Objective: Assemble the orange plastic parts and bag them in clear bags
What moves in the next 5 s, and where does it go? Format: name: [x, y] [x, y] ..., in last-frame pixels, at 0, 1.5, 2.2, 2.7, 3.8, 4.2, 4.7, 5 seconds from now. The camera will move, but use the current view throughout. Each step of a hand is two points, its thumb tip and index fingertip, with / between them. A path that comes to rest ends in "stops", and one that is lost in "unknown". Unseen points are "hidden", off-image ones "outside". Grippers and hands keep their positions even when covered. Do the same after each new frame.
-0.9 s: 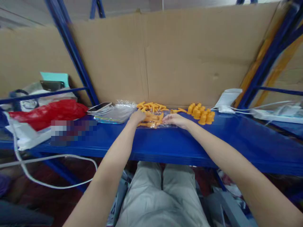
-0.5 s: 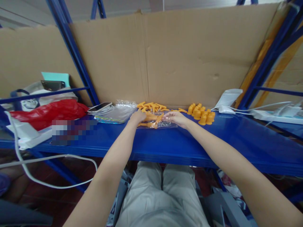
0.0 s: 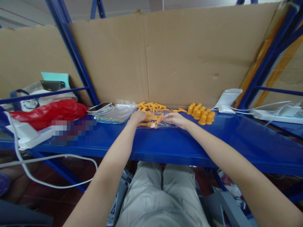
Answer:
orange plastic part with flared cap: [177, 111] [177, 111] [177, 111] [175, 112] [174, 112] [173, 114] [174, 103] [174, 104]
left hand: [143, 114]/[141, 112] [144, 114]/[142, 113] [143, 114]/[142, 112] [151, 112]/[153, 111] [154, 115]/[155, 116] stops

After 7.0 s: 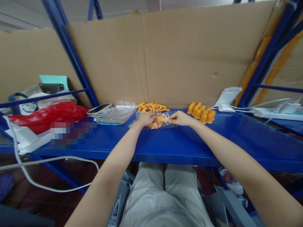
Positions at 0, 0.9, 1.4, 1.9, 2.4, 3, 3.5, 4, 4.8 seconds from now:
left hand: [153, 116]/[155, 117] [149, 116]/[147, 116] [150, 114]/[151, 117] [151, 113]/[153, 114] [150, 112]/[151, 113] [150, 111]/[150, 114] [161, 116]/[161, 118] [159, 113]/[161, 116] unknown

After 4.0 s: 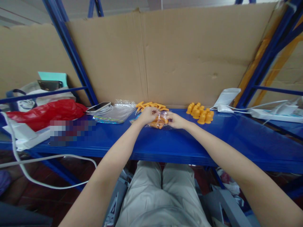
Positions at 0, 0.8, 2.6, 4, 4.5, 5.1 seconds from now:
right hand: [164, 122]/[159, 123] [165, 123]/[157, 122] [167, 120]/[163, 119] [168, 116]/[164, 116] [168, 118]/[168, 120] [178, 108]/[182, 118]

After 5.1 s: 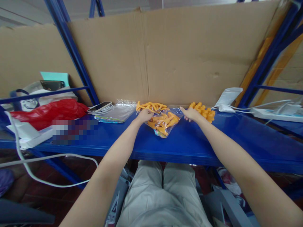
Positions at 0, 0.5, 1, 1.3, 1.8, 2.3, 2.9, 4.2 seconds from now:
right hand: [179, 107]/[183, 117] [176, 113]/[177, 114] [173, 115]/[173, 117] [173, 115]/[175, 116] [172, 118]/[176, 117] [174, 117]/[175, 115] [178, 118]/[177, 116] [177, 113]/[176, 116]

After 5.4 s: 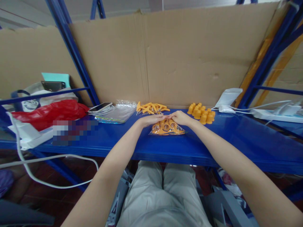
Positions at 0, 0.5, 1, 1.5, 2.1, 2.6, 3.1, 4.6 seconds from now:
left hand: [166, 118]/[169, 117] [166, 118]/[166, 114] [166, 118]/[163, 115] [161, 117]/[160, 120] [160, 115]/[158, 119] [161, 117]/[163, 116] [164, 118]/[162, 124] [164, 115]/[162, 121]
right hand: [173, 117]/[165, 120] [176, 118]/[167, 117] [170, 114]/[166, 114] [168, 115]/[169, 111] [172, 117]/[170, 119] [174, 118]/[167, 119] [174, 119]/[166, 120] [173, 110]/[172, 114]

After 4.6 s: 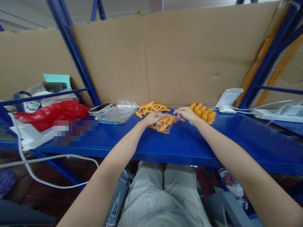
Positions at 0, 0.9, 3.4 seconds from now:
left hand: [164, 115]/[162, 122] [166, 119]/[169, 119] [149, 106]/[152, 111]
right hand: [174, 111]/[173, 114] [175, 115]/[175, 118] [165, 119]/[164, 117]

